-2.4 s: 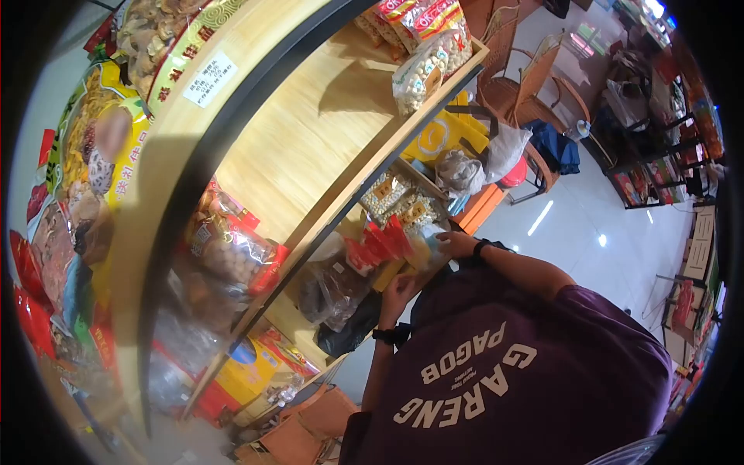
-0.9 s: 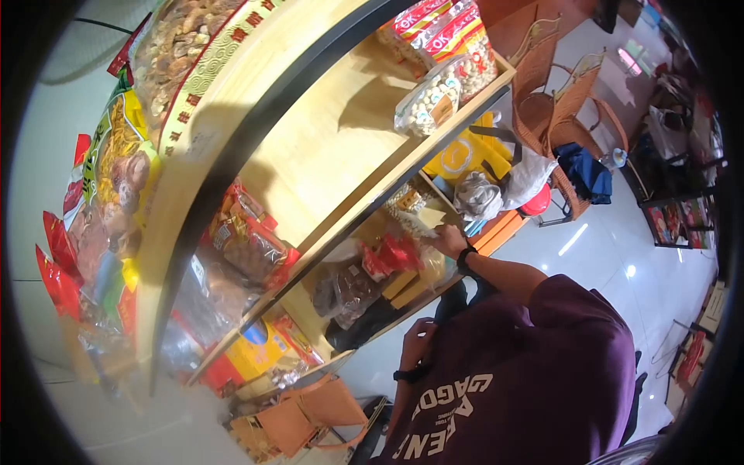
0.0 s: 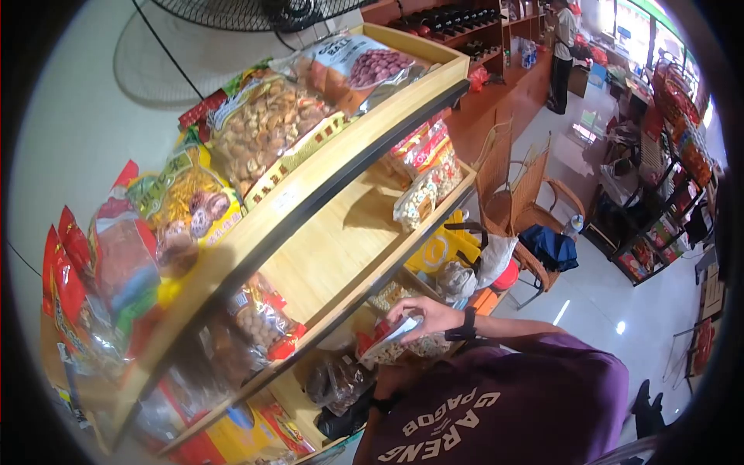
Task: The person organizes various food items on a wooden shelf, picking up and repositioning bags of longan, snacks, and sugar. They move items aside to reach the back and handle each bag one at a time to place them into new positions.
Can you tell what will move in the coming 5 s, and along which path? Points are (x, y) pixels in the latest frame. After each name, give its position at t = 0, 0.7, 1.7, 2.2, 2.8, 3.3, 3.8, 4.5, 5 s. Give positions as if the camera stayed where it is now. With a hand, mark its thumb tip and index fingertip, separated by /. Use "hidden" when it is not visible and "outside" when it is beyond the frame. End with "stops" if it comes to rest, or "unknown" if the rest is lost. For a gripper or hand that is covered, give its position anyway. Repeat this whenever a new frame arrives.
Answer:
blue-edged bag of lotus seeds: (393, 342) (406, 324) (368, 200) (393, 182) stops
left hand: (421, 366)/(413, 349) (418, 329)/(419, 315) (384, 218)/(366, 202) (388, 196)/(386, 186) (367, 243)/(360, 232) (360, 260)/(358, 255) (358, 258)/(356, 254) (361, 259)/(358, 256) (422, 270)/(420, 271)
right hand: (403, 340)/(390, 322) (413, 314)/(406, 309) (417, 225)/(440, 182) (419, 222)/(441, 184) (420, 297)/(435, 285) (502, 413)/(473, 395) (541, 375)/(517, 364) (556, 382)/(535, 361) (530, 349)/(500, 335)

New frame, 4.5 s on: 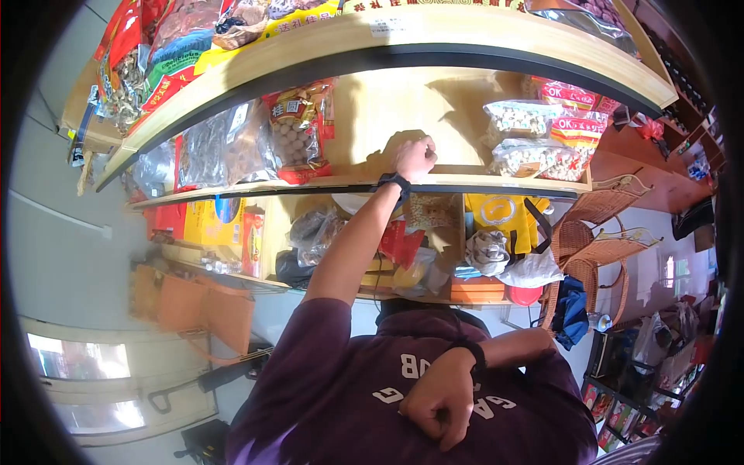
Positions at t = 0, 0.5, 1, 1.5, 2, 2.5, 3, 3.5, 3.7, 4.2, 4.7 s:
clear bag of lotus seeds: (430, 213) (430, 213) (430, 213) (430, 213) (430, 213) (430, 213) (430, 213) (430, 213) (433, 217) (432, 224) (427, 260)
left hand: (433, 155)/(432, 151) (473, 217)/(471, 216) (460, 298)/(463, 294) (432, 295)/(432, 292) (428, 301)/(429, 298) (451, 269)/(451, 265) (444, 219)/(439, 198) (434, 225)/(433, 202) (429, 227)/(427, 200) (421, 233)/(414, 208) (431, 291)/(425, 267)
right hand: (448, 451)/(462, 411) (470, 406)/(467, 359) (436, 430)/(441, 395) (423, 433)/(431, 405) (381, 410)/(363, 405) (407, 396)/(374, 379) (441, 377)/(453, 359) (452, 341)/(466, 344) (446, 336)/(458, 344) (474, 290)/(483, 297) (437, 300)/(449, 259)

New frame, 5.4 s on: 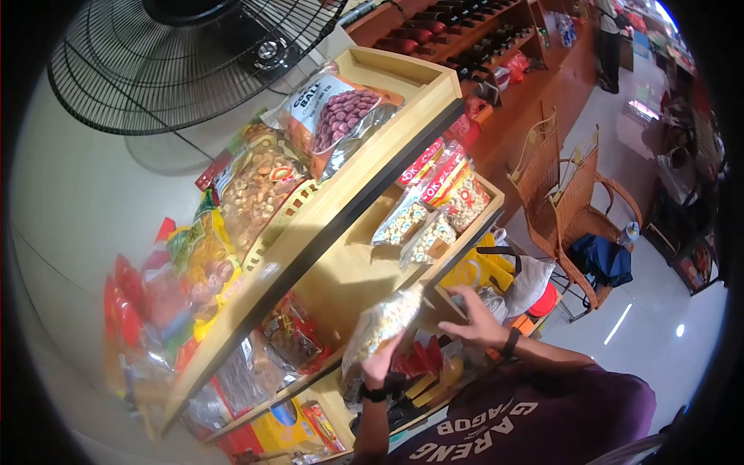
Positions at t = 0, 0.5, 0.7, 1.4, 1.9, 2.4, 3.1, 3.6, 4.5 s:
clear bag of lotus seeds: (387, 322) (346, 252) (355, 228) (382, 205) stops
left hand: (402, 335)/(395, 320) (362, 259)/(347, 249) (369, 239)/(358, 228) (378, 239)/(375, 227) (431, 350)/(434, 347) (461, 395)/(460, 387) outside outside (359, 443)/(395, 445)
right hand: (444, 327)/(449, 290) (448, 298)/(449, 267) (454, 306)/(454, 275) (464, 319)/(463, 295) (453, 337)/(449, 321) (442, 381)/(441, 377) (434, 396)/(434, 392) (440, 385)/(438, 378) (492, 275)/(515, 116)

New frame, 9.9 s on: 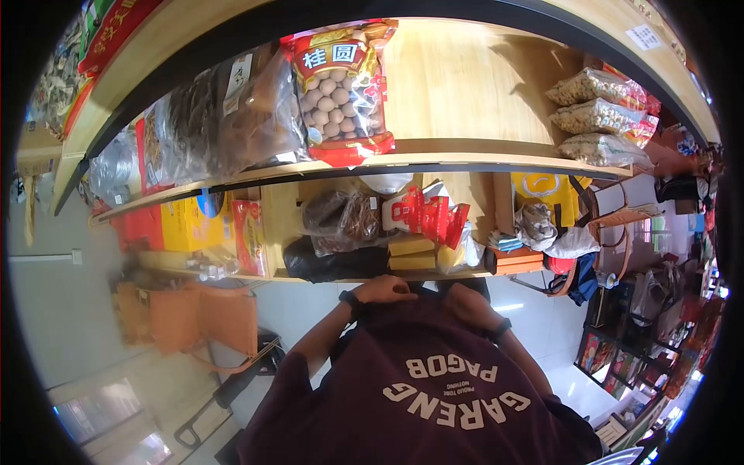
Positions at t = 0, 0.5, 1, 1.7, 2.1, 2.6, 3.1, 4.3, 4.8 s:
long yellow box: (413, 262) (413, 262) (413, 262) (413, 262) (420, 262) (415, 266) (366, 298) (436, 134) (437, 137)
long yellow box: (410, 246) (410, 246) (410, 246) (410, 246) (410, 246) (410, 246) (396, 249) (500, 222) (520, 127)
left hand: (415, 298)/(406, 295) (413, 298)/(405, 295) (405, 282)/(400, 279) (407, 269)/(408, 252) (406, 265)/(409, 253) (402, 272)/(406, 260) (361, 312)/(354, 303) (438, 155)/(432, 125) (429, 157)/(424, 127)
right hand: (446, 306)/(451, 302) (453, 266)/(460, 266) (448, 287)/(453, 285) (449, 292)/(451, 290) (456, 300)/(457, 298) (442, 274)/(443, 268) (400, 245)/(395, 240) (518, 257)/(530, 228) (554, 163)/(554, 126)

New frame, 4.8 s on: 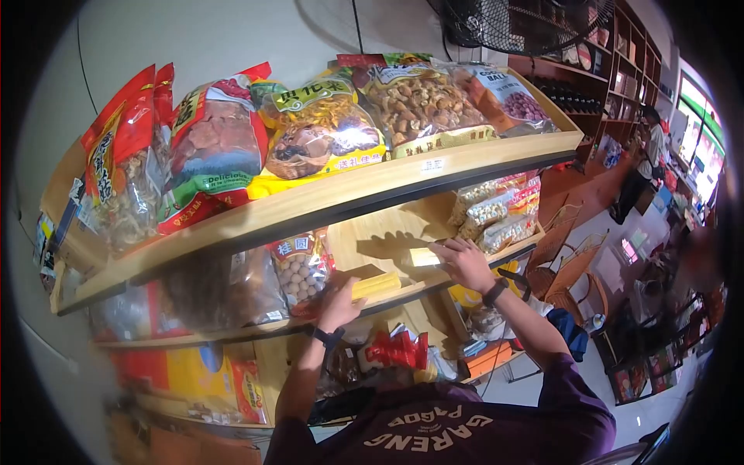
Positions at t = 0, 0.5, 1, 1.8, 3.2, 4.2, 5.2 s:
long yellow box: (425, 257) (416, 274) (413, 278) (409, 279) (425, 274) (425, 274) hidden
red sugar bag: (379, 350) (379, 350) (379, 350) (379, 350) (380, 354) (371, 365) (429, 234)
left hand: (365, 298)/(358, 280) (373, 296)/(358, 280) (386, 267)/(372, 274) (390, 265)/(377, 278) (391, 381)/(391, 376) (373, 373)/(362, 357) (420, 245)/(416, 246)
right hand: (444, 268)/(431, 246) (430, 280)/(416, 261) (403, 257)/(412, 258) (403, 254)/(418, 262) (404, 365)/(403, 364) (396, 369)/(397, 368) (467, 216)/(462, 207)

